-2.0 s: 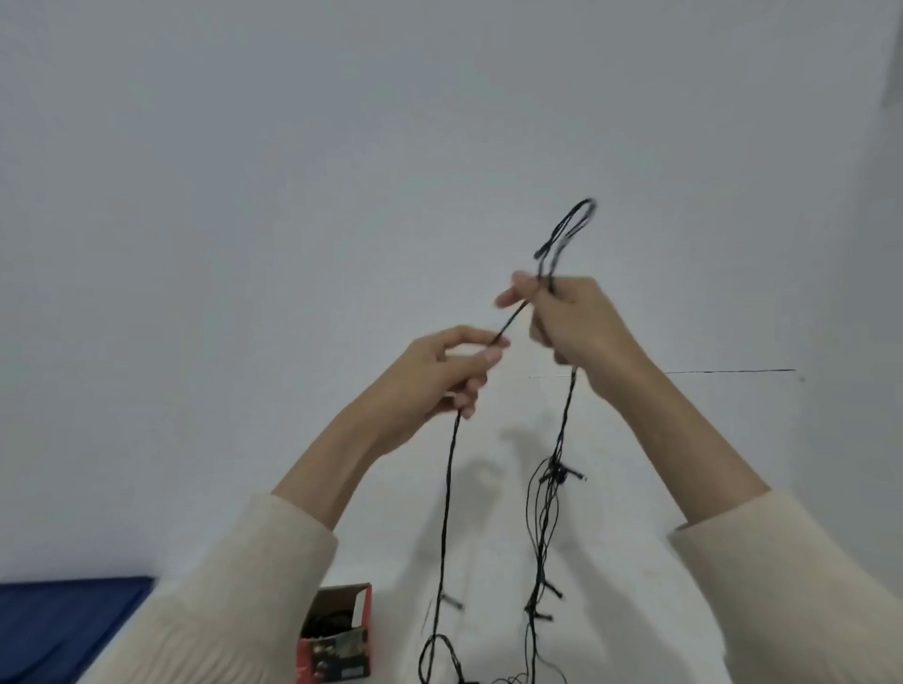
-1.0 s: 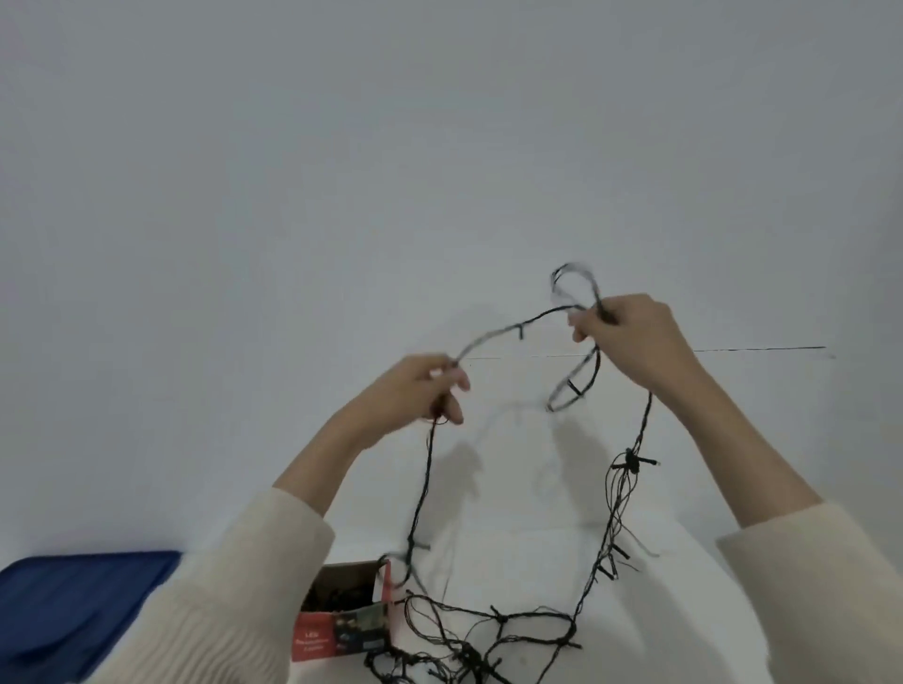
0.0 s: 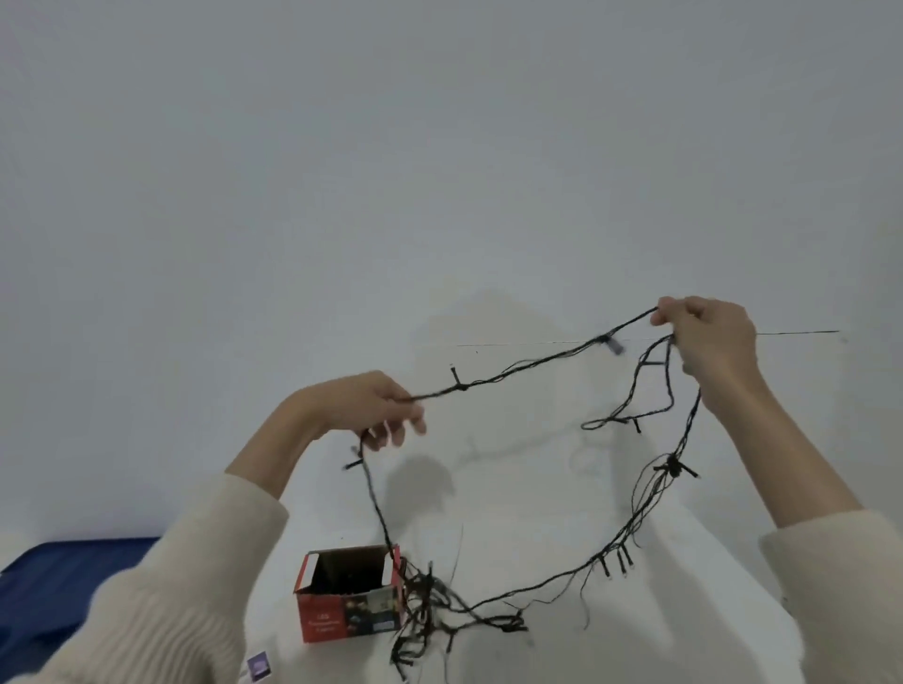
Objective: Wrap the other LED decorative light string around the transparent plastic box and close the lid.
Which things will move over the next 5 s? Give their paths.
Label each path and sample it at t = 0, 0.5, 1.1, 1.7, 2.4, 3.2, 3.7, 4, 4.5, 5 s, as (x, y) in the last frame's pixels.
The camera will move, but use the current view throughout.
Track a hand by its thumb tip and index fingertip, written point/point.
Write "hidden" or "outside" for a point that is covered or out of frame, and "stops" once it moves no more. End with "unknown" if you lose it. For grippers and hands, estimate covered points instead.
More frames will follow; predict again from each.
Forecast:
black LED light string: (564, 573) (558, 531) (520, 563) (509, 518) (532, 572) (528, 560) (558, 535) (546, 565) (517, 603) (514, 596)
left hand: (429, 410)/(428, 432) (499, 417)/(502, 429) (500, 343)/(506, 362) (461, 395)/(466, 400) (526, 375)/(509, 392) (507, 385)/(507, 409) (481, 513)/(476, 529) (471, 390)/(486, 418) (516, 433)/(506, 453) (472, 477)/(478, 493)
right hand: (659, 297)/(647, 322) (583, 271)/(603, 306) (524, 382)/(519, 322) (611, 241)/(616, 270) (535, 339)/(553, 364) (512, 397)/(524, 418) (570, 303)/(560, 325) (552, 437)/(563, 454) (516, 387)/(532, 412) (566, 309)/(559, 335)

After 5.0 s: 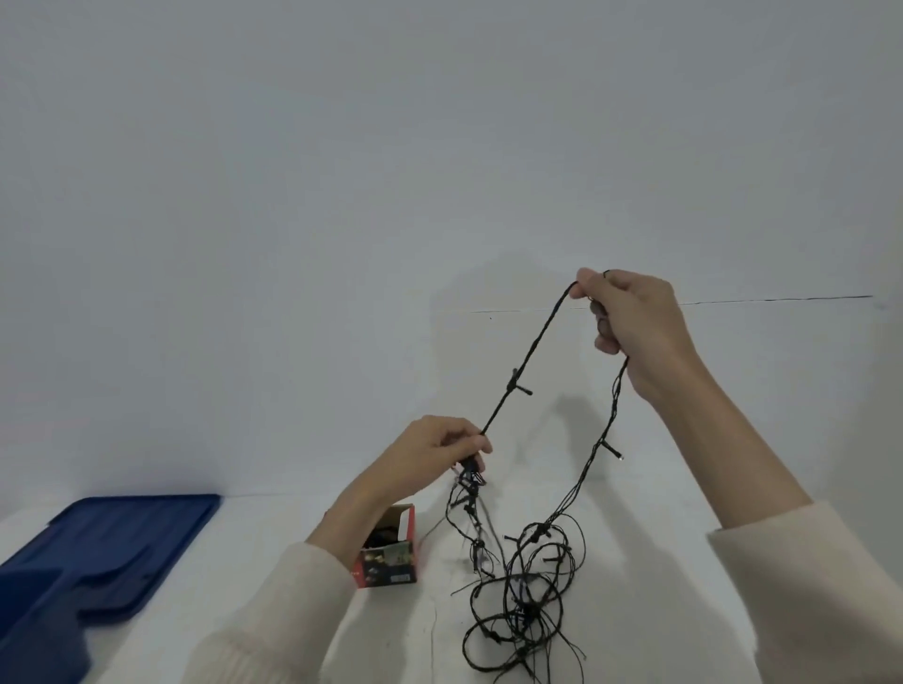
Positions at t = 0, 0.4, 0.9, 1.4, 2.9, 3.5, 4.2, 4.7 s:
black LED light string: (525, 550) (521, 551) (510, 567) (509, 566) (484, 580) (492, 582) (524, 557) (492, 576)
left hand: (485, 438)/(491, 454) (472, 474)/(486, 471) (489, 406)/(500, 372) (487, 373)/(485, 377) (459, 411)/(450, 393) (472, 409)/(492, 427) (403, 419)/(424, 422) (470, 401)/(462, 356)
right hand: (582, 269)/(574, 295) (611, 262)/(593, 288) (498, 403)/(481, 337) (466, 394)/(479, 415) (517, 403)/(523, 399) (498, 410)/(525, 363) (559, 406)/(547, 384) (490, 407)/(481, 430)

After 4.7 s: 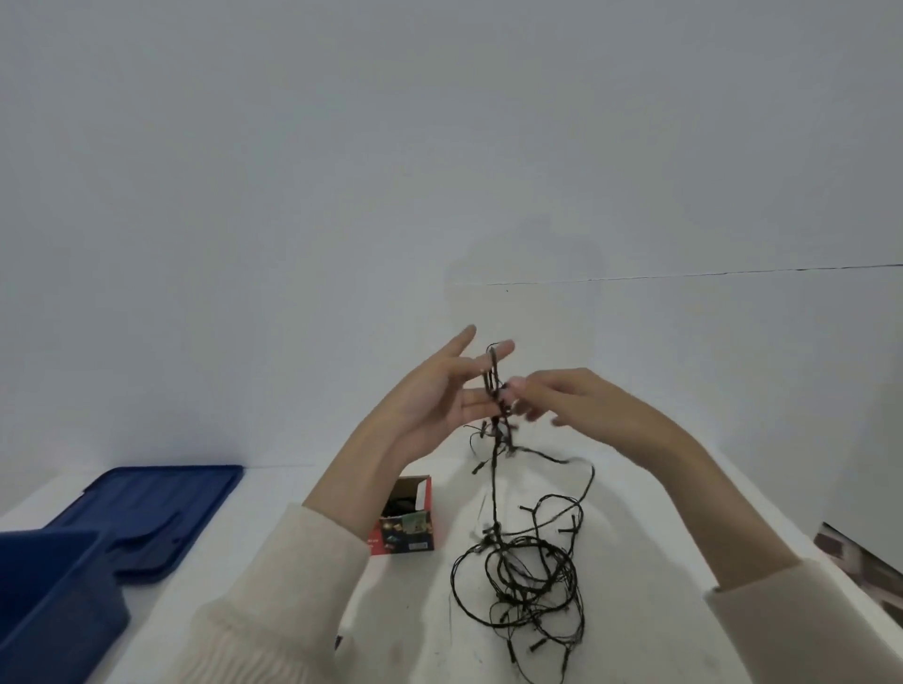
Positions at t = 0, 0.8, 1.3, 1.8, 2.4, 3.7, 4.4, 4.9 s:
black LED light string: (511, 543) (526, 543) (527, 541) (534, 538) (533, 537) (521, 528) (531, 546) (525, 538)
left hand: (488, 372)/(479, 327) (512, 391)/(485, 338) (486, 384)/(497, 384) (496, 371)/(515, 398) (493, 392)/(499, 375) (542, 447)/(541, 428) (453, 455)/(474, 455) (488, 356)/(513, 308)
right hand: (509, 377)/(499, 401) (555, 334)/(558, 355) (537, 339)/(518, 348) (531, 368)/(521, 377) (543, 368)/(534, 384) (537, 311)/(529, 327) (671, 285)/(662, 284) (495, 368)/(506, 367)

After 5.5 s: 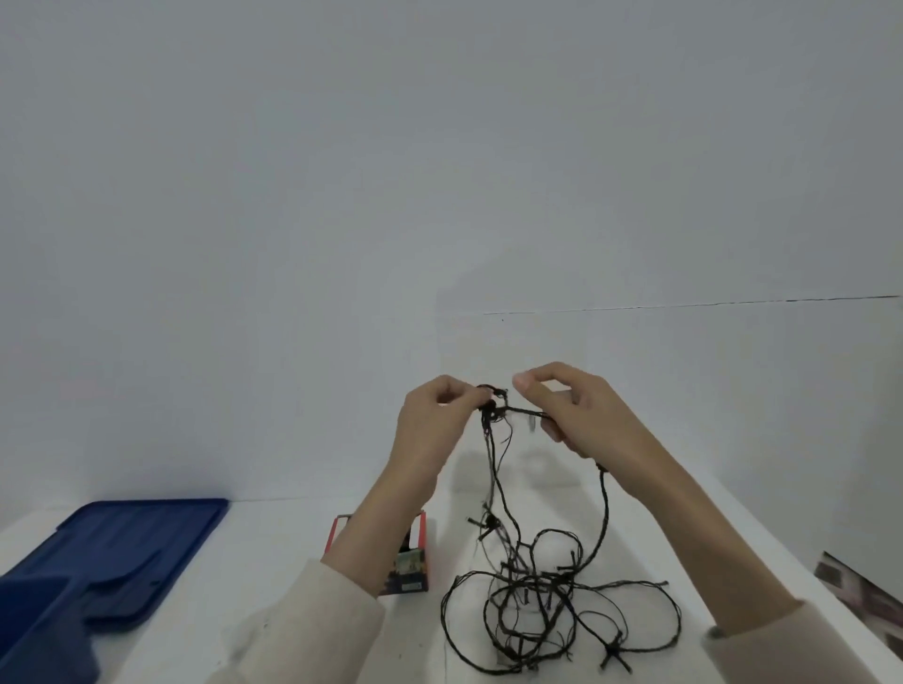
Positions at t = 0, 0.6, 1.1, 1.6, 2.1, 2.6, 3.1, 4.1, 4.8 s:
black LED light string: (529, 571) (533, 586) (540, 593) (523, 591) (522, 591) (530, 590) (529, 598) (515, 606) (538, 601)
left hand: (486, 388)/(487, 400) (515, 421)/(514, 421) (511, 433)/(519, 427) (479, 422)/(491, 416) (515, 432)/(527, 442) (507, 459)/(517, 452) (492, 452)/(488, 431) (508, 420)/(516, 439) (498, 506)/(497, 522)
right hand: (512, 379)/(511, 396) (553, 407)/(548, 389) (546, 402)/(550, 408) (518, 447)/(515, 465) (519, 447)/(517, 451) (546, 426)/(552, 428) (536, 444)/(533, 426) (585, 442)/(582, 417) (601, 393)/(593, 400)

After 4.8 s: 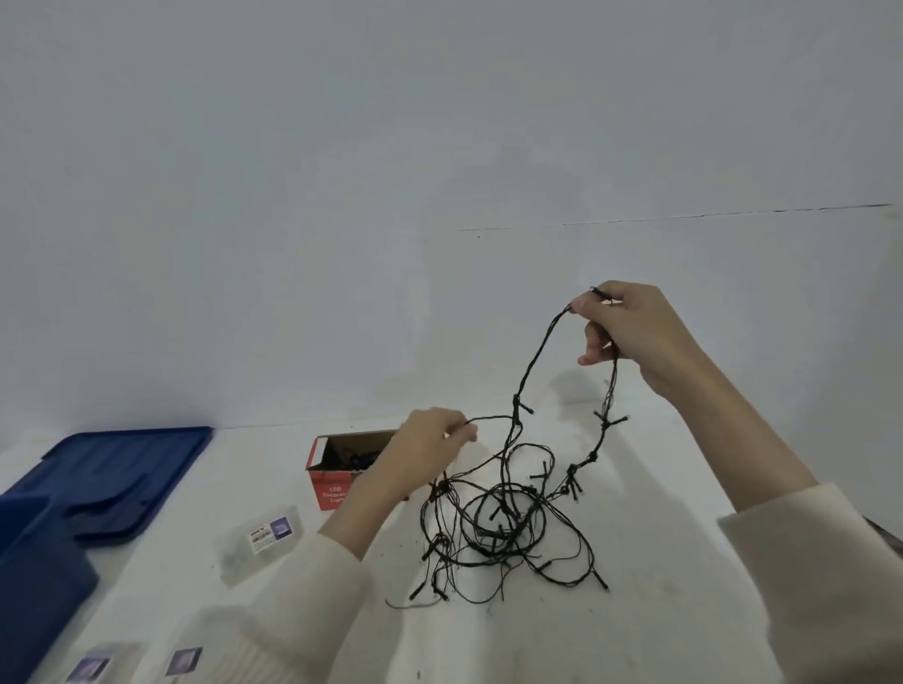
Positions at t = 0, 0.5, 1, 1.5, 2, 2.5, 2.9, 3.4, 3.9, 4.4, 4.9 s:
black LED light string: (508, 501) (533, 491) (552, 501) (557, 472) (512, 468) (475, 417) (496, 431) (496, 464) (494, 462) (475, 466) (512, 475)
left hand: (472, 419)/(472, 434) (533, 457)/(532, 403) (572, 493)/(577, 462) (593, 451)/(592, 425) (589, 153)/(581, 165) (465, 139)/(486, 169) (571, 149)/(562, 181) (522, 417)/(506, 452) (551, 253)/(528, 270) (505, 416)/(493, 461) (501, 293)/(544, 282)
right hand: (575, 303)/(567, 311) (572, 239)/(561, 247) (629, 208)/(616, 216) (672, 158)/(661, 164) (539, 226)/(522, 176) (600, 194)/(591, 177) (537, 51)/(551, 83) (732, 48)/(718, 43) (538, 246)/(551, 282) (615, 140)/(618, 172) (548, 262)/(527, 317)

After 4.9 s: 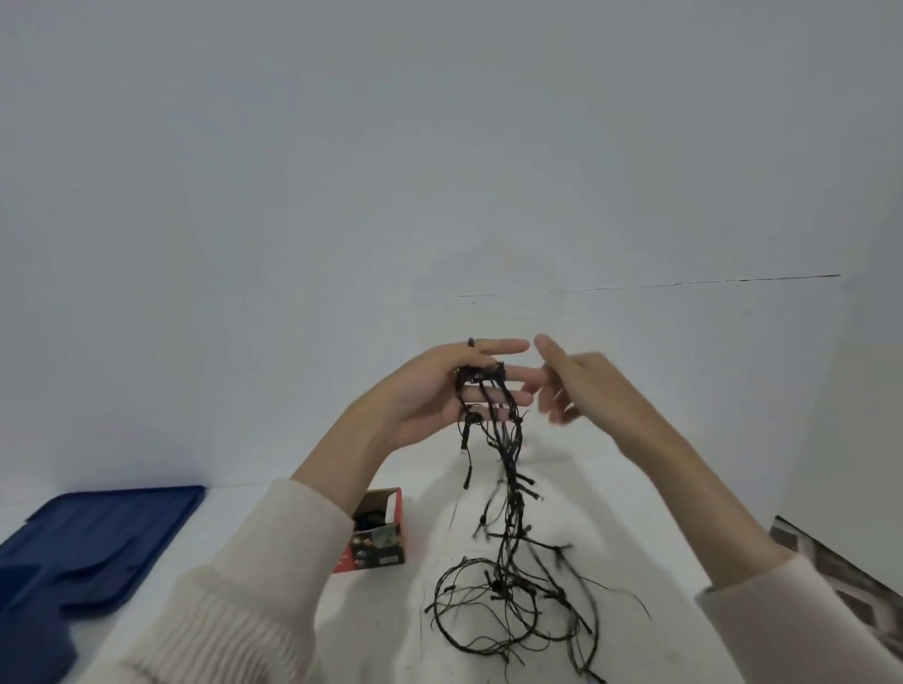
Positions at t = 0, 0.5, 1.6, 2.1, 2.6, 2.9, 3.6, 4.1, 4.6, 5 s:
black LED light string: (508, 536) (501, 536) (514, 486) (454, 491) (497, 490) (495, 494) (488, 501) (501, 496) (505, 488) (509, 501)
left hand: (495, 361)/(534, 351) (462, 396)/(486, 385) (459, 454)/(458, 464) (500, 330)/(502, 355) (394, 469)/(398, 454) (499, 376)/(512, 391) (505, 360)/(509, 326) (474, 344)/(481, 369) (474, 428)/(468, 458) (487, 368)/(480, 391)
right hand: (536, 333)/(518, 381) (559, 348)/(542, 357) (590, 251)/(600, 262) (486, 335)/(483, 360) (540, 281)/(544, 312) (535, 277)/(532, 304) (509, 323)/(507, 341) (491, 335)/(493, 395) (565, 278)/(567, 302) (493, 372)/(484, 355)

